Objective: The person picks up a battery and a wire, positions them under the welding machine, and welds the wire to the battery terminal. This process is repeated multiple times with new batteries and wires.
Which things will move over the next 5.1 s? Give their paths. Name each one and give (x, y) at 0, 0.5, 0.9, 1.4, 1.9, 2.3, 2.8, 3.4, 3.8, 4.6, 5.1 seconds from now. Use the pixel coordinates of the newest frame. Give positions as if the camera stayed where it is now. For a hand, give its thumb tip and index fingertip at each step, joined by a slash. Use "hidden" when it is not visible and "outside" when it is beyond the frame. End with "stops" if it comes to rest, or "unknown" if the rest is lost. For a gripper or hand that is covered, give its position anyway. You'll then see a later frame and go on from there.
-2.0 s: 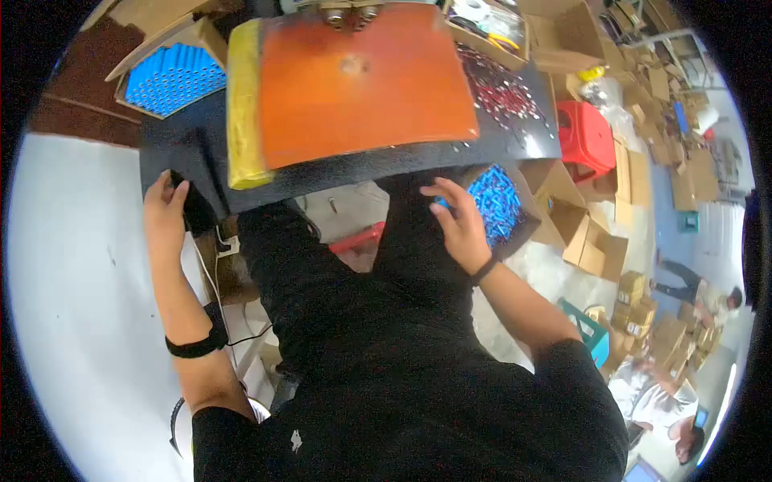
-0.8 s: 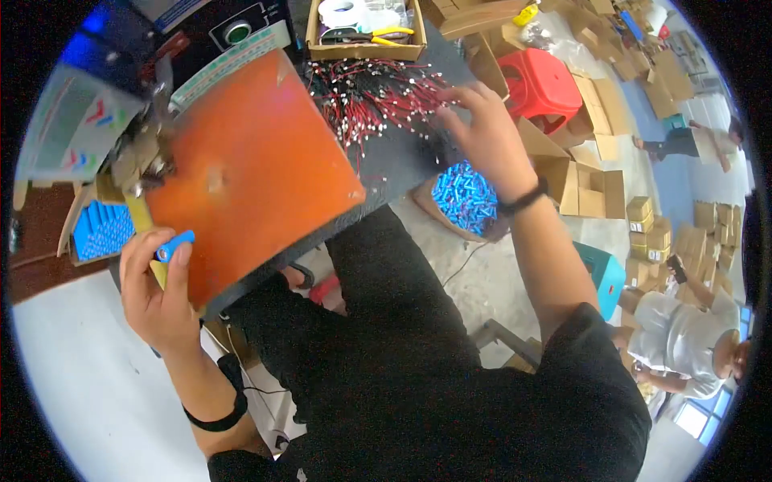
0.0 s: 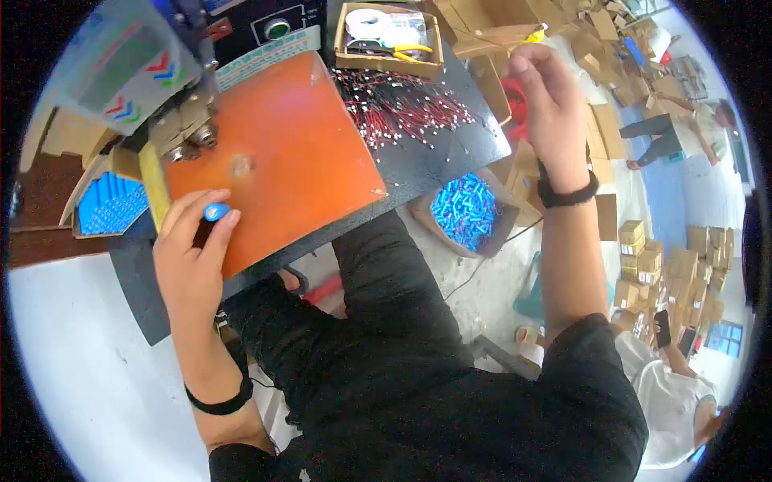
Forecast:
blue cylindrical battery: (216, 213) (218, 179) (236, 148) (215, 179) (232, 151) (235, 144) (232, 160) (230, 157) (236, 147) (237, 140) (425, 188)
red and black wire lead: (497, 43) (411, 102) (324, 110) (321, 117) (313, 118) (303, 117) (313, 131) (252, 134) (246, 133) (234, 145) hidden
left hand: (228, 214)/(217, 196) (232, 191)/(222, 170) (244, 165)/(234, 147) (225, 195)/(212, 174) (242, 170)/(229, 152) (240, 164)/(233, 146) (241, 182)/(224, 157) (242, 173)/(235, 155) (243, 161)/(235, 159) (247, 155)/(231, 162) (176, 238)/(168, 219)
right hand: (514, 62)/(508, 58) (444, 103)/(433, 96) (360, 119)/(352, 115) (356, 124)/(350, 118) (356, 127)/(347, 123) (346, 124)/(339, 122) (343, 129)/(339, 119) (277, 116)/(266, 94) (270, 112)/(269, 97) (273, 134)/(263, 115) (490, 169)/(473, 126)

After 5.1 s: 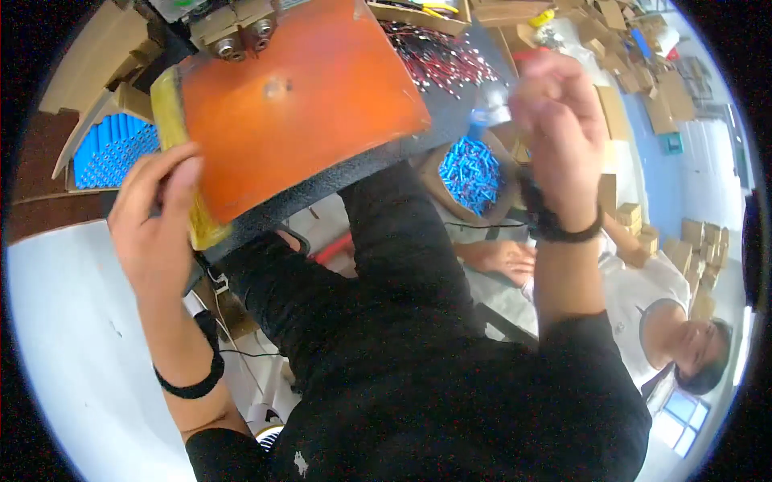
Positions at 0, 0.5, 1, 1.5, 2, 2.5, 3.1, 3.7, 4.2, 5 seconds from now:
blue cylindrical battery: hidden hidden (93, 158) (192, 149) (262, 98) (270, 87) (269, 71) (265, 71) (268, 90) (273, 65)
red and black wire lead: hidden hidden hidden hidden (485, 61) (367, 56) (353, 44) (379, 27) (331, 55) (296, 44)
left hand: (191, 167)/(182, 147) (119, 179)/(110, 172) (95, 162)/(92, 142) (178, 170)/(172, 144) (269, 117)/(255, 95) (275, 103)/(259, 77) (275, 93)/(249, 76) (271, 92)/(243, 81) (283, 104)/(270, 90) (281, 80)/(268, 71)
right hand: (540, 107)/(528, 67) (524, 153)/(532, 136) (496, 163)/(499, 145) (459, 98)/(463, 91) (509, 70)/(500, 59) (419, 65)/(412, 57) (414, 42)/(407, 41) (410, 34)/(402, 28) (371, 58)/(367, 39) (339, 43)/(349, 26)

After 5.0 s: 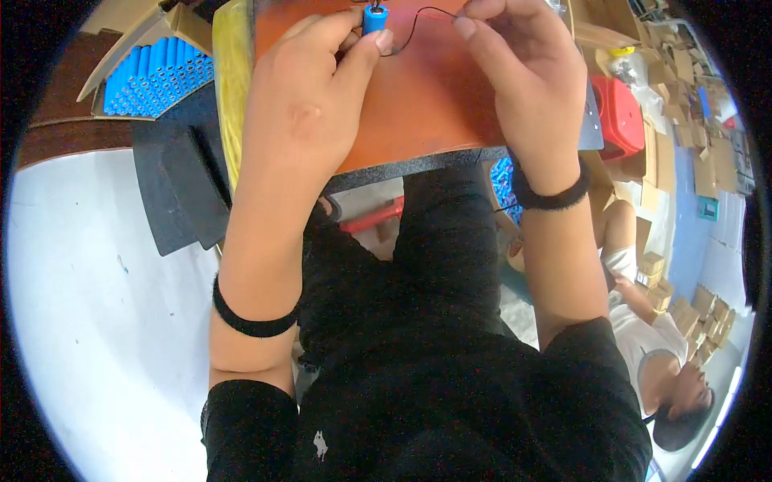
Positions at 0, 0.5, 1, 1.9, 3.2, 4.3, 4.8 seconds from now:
blue cylindrical battery: (375, 22) (385, 29) (531, 73) (632, 142) hidden hidden hidden
blue cylindrical battery: hidden hidden hidden (160, 61) (274, 79) (345, 28) (358, 41)
left hand: (384, 41)/(366, 26) (387, 53)/(367, 28) (145, 82)/(145, 49) (151, 71)/(151, 45) (264, 108)/(262, 53) (366, 49)/(341, 24) (367, 57)/(350, 31)
right hand: (480, 26)/(497, 13) (483, 31)/(490, 14) (603, 144)/(604, 140) (650, 160)/(645, 155) (608, 186)/(610, 180) (606, 83)/(605, 76) (582, 97)/(578, 78)

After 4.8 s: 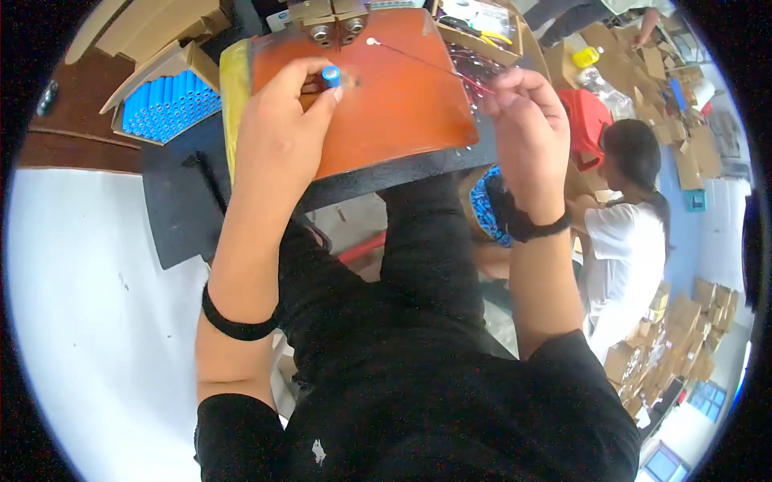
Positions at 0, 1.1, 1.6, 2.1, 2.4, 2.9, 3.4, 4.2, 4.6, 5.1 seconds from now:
blue cylindrical battery: (330, 78) (342, 61) (340, 59) (348, 66) (342, 61) (340, 61) (364, 69) hidden hidden hidden
red and black wire lead: (444, 69) (419, 67) (414, 60) (389, 61) (379, 54) (379, 56) (396, 54) hidden hidden hidden
left hand: (337, 91)/(325, 71) (350, 73)/(335, 64) (347, 78)/(332, 67) (354, 87)/(340, 71) (353, 80)/(339, 66) (357, 71)/(332, 63) (370, 90)/(350, 72) (178, 103)/(179, 82) (187, 98)/(186, 81) (168, 103)/(168, 86)
right hand: (511, 96)/(504, 80) (488, 89)/(478, 77) (475, 84)/(469, 69) (430, 55)/(430, 39) (410, 44)/(410, 37) (398, 37)/(397, 34) (426, 47)/(418, 38) (541, 206)/(550, 196) (510, 217)/(512, 207) (508, 232)/(508, 220)

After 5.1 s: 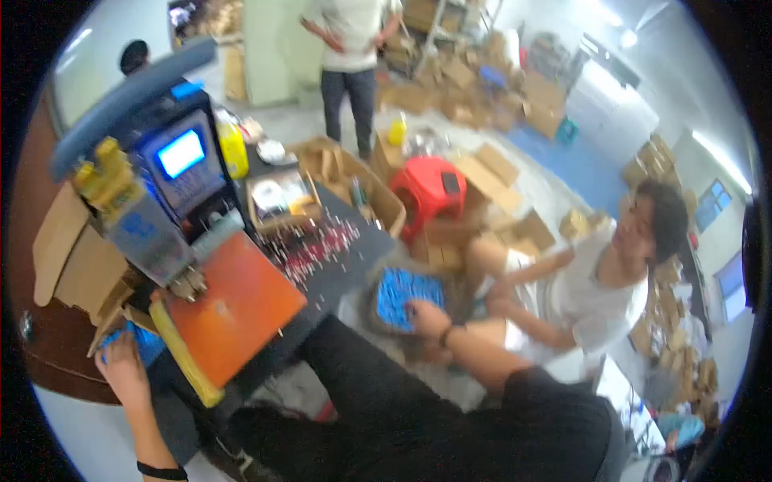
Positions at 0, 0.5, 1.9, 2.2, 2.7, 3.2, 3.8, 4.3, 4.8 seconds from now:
blue cylindrical battery: hidden (131, 336) (208, 355) (207, 357) (209, 348) (205, 323) (215, 306) (215, 301) (213, 299)
left hand: (130, 346)/(124, 334) (128, 352)/(121, 339) (217, 359)/(202, 353) (213, 358)/(200, 349) (215, 353)/(199, 345) (216, 334)/(201, 321) (222, 315)/(209, 304) stops
right hand: (412, 315)/(406, 308) (515, 250)/(518, 247) (280, 222)/(279, 212) (333, 274)/(333, 260) (319, 232)/(322, 228) (350, 186)/(345, 188) (276, 263)/(272, 258) stops

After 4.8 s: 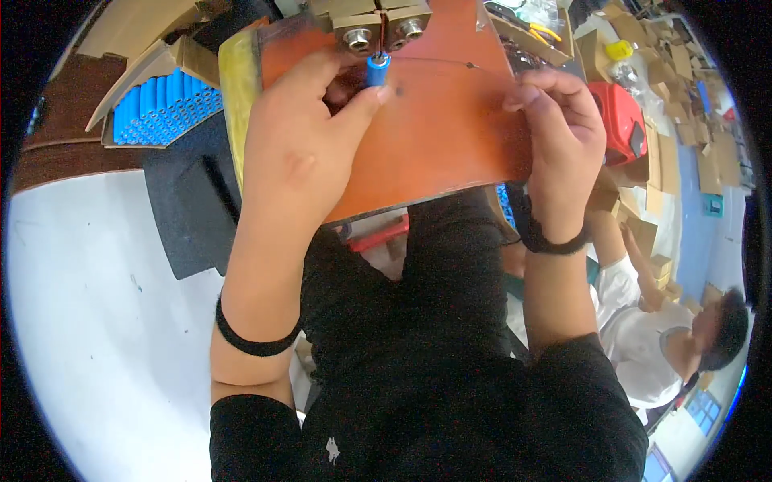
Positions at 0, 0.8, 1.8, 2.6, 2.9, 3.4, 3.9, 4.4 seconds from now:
blue cylindrical battery: (376, 71) (380, 72) (378, 62) (367, 63) (374, 56) (362, 60) (602, 193) hidden
red and black wire lead: (468, 66) (432, 64) (418, 65) (407, 67) (415, 70) (400, 68) hidden hidden
left hand: (383, 95)/(362, 69) (389, 93)/(373, 66) (388, 85)/(369, 70) (377, 81)/(355, 69) (386, 76)/(360, 66) (381, 83)/(352, 72) (179, 107)/(172, 85) (168, 103)/(172, 80)
right hand: (529, 91)/(529, 78) (483, 57)/(477, 26) (458, 74)/(456, 40) (442, 69)/(447, 41) (454, 70)/(461, 35) (435, 68)/(440, 41) (631, 198)/(635, 176) (555, 123)/(560, 113)

